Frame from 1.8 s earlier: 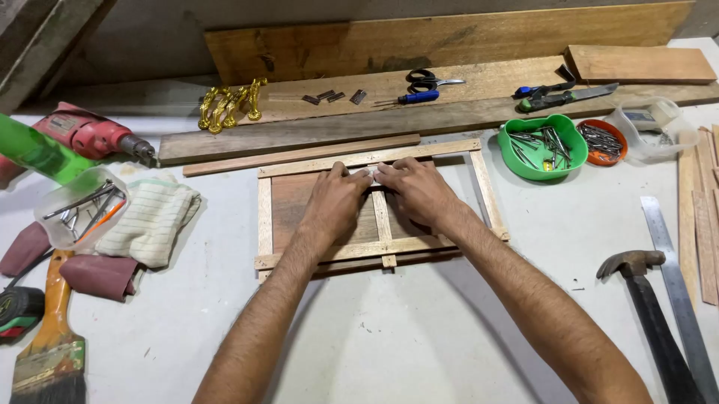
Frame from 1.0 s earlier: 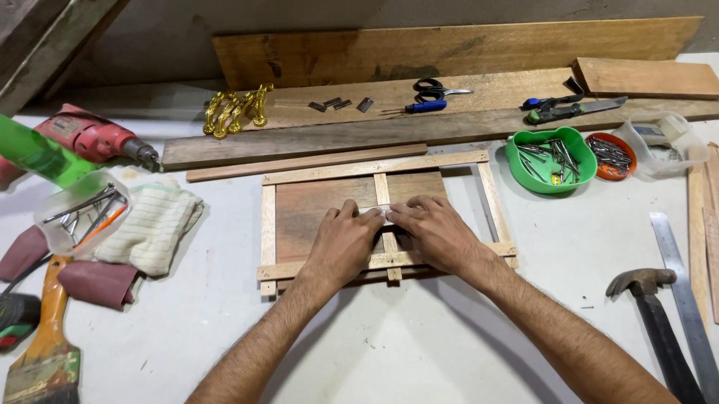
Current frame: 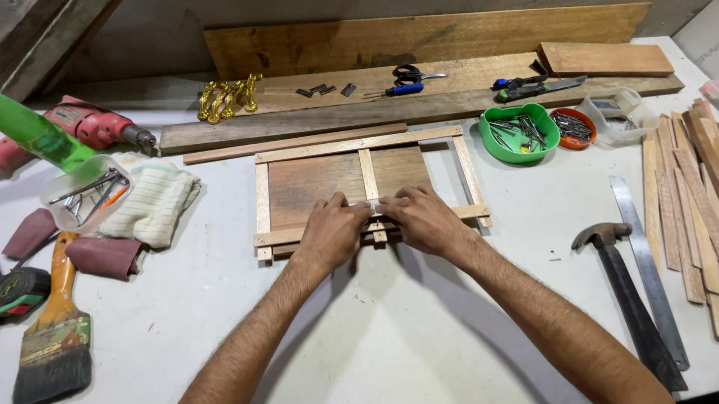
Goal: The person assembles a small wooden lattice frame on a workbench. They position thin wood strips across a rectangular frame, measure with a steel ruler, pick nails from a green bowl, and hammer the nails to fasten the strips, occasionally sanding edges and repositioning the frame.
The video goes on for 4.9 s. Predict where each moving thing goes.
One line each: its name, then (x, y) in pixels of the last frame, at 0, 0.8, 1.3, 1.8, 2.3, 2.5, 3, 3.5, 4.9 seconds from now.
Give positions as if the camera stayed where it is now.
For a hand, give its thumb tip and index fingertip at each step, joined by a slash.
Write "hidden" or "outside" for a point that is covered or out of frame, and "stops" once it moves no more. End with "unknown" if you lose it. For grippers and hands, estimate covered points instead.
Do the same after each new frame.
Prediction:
folded sandpaper piece: (374, 208) (384, 152) (514, 184) (582, 208) (571, 208) (564, 208) stops
wooden lattice frame: (371, 191) (371, 191) (371, 191) (371, 191) (371, 191) (371, 191) (371, 191) (377, 189) (330, 198)
left hand: (360, 225)/(371, 211) (367, 153)/(369, 150) (497, 174)/(493, 177) (571, 200)/(562, 197) (560, 203)/(557, 190) (561, 193)/(557, 178) (435, 198)/(427, 182) (366, 248)/(358, 222) (410, 229)/(405, 199)
right hand: (397, 225)/(378, 206) (392, 158)/(390, 154) (540, 171)/(522, 169) (603, 199)/(605, 201) (588, 197)/(605, 185) (590, 186)/(606, 171) (484, 192)/(489, 175) (420, 234)/(413, 215) (441, 196)/(448, 177)

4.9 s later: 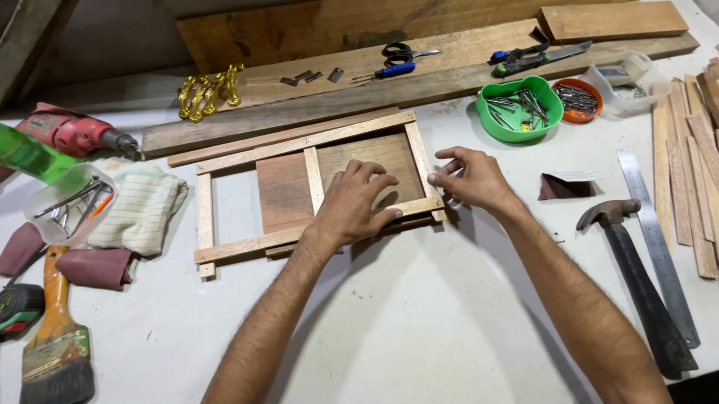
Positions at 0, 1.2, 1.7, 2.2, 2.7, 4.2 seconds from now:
wooden lattice frame: (316, 187) (321, 181) (332, 185) stops
left hand: (399, 216)/(393, 185) (420, 209)/(415, 196) (434, 216)/(420, 203) (378, 223)/(365, 198) (318, 243)/(307, 226) (649, 211)/(651, 191)
right hand: (431, 179)/(438, 157) (445, 178)/(441, 175) (453, 187)/(453, 190) (424, 224)/(416, 192) (416, 222)/(404, 206) (641, 267)/(671, 253)

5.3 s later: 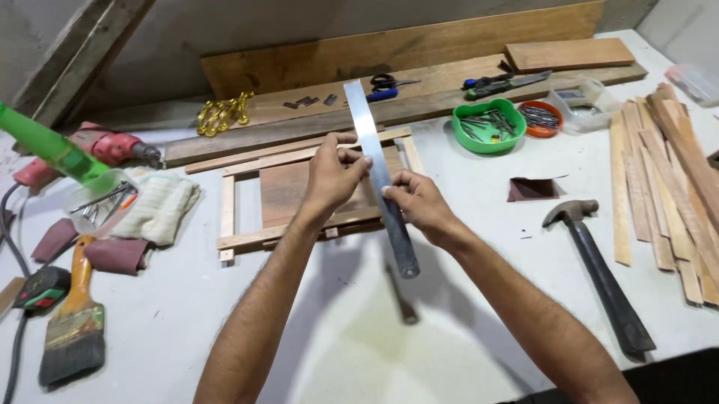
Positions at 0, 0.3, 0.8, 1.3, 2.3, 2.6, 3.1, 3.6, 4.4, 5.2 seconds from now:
steel ruler: (380, 177) (338, 225) (337, 231) (338, 234) (347, 234) (410, 201) (615, 198) (634, 210) (578, 197) (578, 197)
left hand: (369, 158)/(356, 142) (334, 189)/(329, 180) (331, 189)/(320, 180) (332, 190)/(323, 185) (334, 188)/(329, 186) (389, 156)/(378, 154) (599, 181)/(588, 169) (611, 201)/(601, 179) (640, 245)/(654, 226) (674, 253)/(668, 217)
right hand: (385, 188)/(385, 191) (344, 232)/(344, 236) (345, 240)/(349, 252) (346, 241)/(350, 254) (352, 240)/(356, 252) (419, 220)/(420, 227) (605, 212)/(595, 208) (623, 219)/(632, 207) (689, 256)/(691, 246) (691, 262)/(710, 252)

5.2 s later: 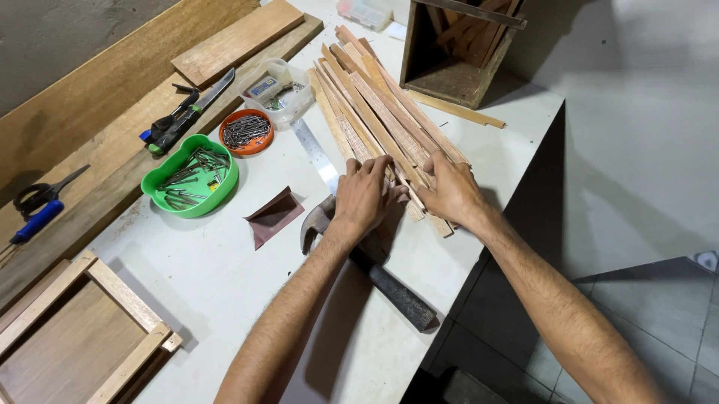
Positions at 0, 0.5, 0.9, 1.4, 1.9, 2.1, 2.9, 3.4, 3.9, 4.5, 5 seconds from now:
wooden lattice frame: (45, 353) (45, 353) (45, 353) (45, 353) (45, 353) (45, 353) (45, 353) outside (75, 394) (56, 393) (56, 393)
thin pale wood strip: hidden (362, 132) (264, 92) outside outside outside (50, 398) (66, 390) (83, 376) (49, 386) (64, 372)
left hand: (408, 191)/(387, 159) (377, 181)/(383, 145) (292, 156)/(298, 120) (75, 284)/(38, 294) outside outside outside outside outside outside outside
right hand: (424, 189)/(431, 168) (412, 194)/(418, 167) (358, 209)/(354, 172) (156, 292)/(146, 260) outside outside (76, 321)/(85, 294) (111, 299)/(125, 293) (118, 281)/(131, 256) outside outside

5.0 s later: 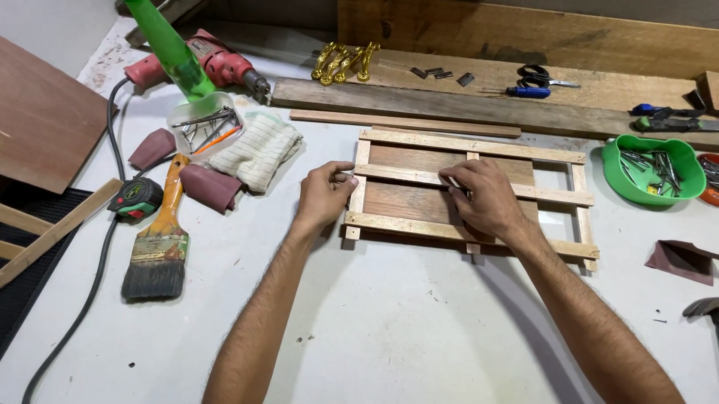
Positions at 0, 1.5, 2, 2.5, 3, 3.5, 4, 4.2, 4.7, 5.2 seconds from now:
claw hammer with black handle: (708, 311) (708, 311) (708, 311) (708, 311) (708, 311) (708, 311) (708, 311) (708, 311) (708, 311) outside
left hand: (354, 182)/(351, 167) (360, 181)/(358, 185) (363, 184)/(358, 181) (486, 191)/(478, 176) outside outside outside outside outside outside
right hand: (450, 190)/(444, 175) (458, 197)/(450, 182) (458, 202)/(450, 185) (555, 228)/(560, 206) outside outside outside outside outside outside

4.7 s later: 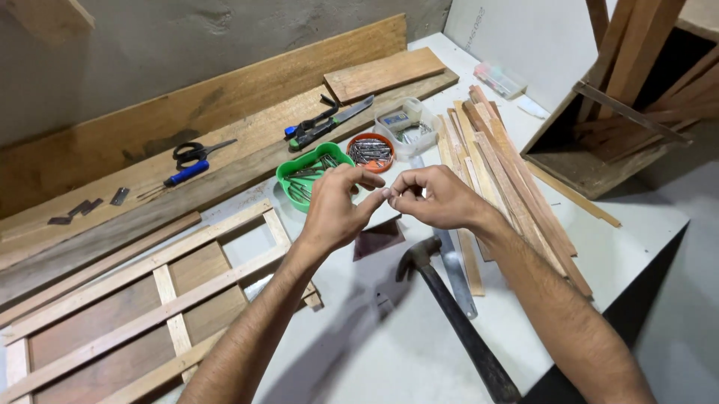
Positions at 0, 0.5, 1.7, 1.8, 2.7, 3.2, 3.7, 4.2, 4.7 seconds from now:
claw hammer with black handle: (452, 313) (454, 317) (369, 280) stops
thin pale wood strip: (171, 310) (171, 310) (171, 310) (171, 310) (191, 297) (184, 299) (178, 303) (185, 304) (169, 312)
small nail: (388, 193) hidden hidden hidden hidden hidden hidden hidden (68, 369)
left hand: (387, 192)/(379, 184) (390, 233)/(384, 241) (101, 338)/(99, 332) (38, 366)/(39, 361) (32, 402)/(31, 401) outside outside outside (92, 349)/(93, 339)
right hand: (393, 201)/(391, 203) (421, 296)/(437, 260) (224, 306)/(238, 290) (179, 331)/(187, 313) (152, 332)/(142, 318) (152, 329)/(139, 317) (150, 329)/(139, 316) (160, 334)/(145, 317) (217, 310)/(207, 286)

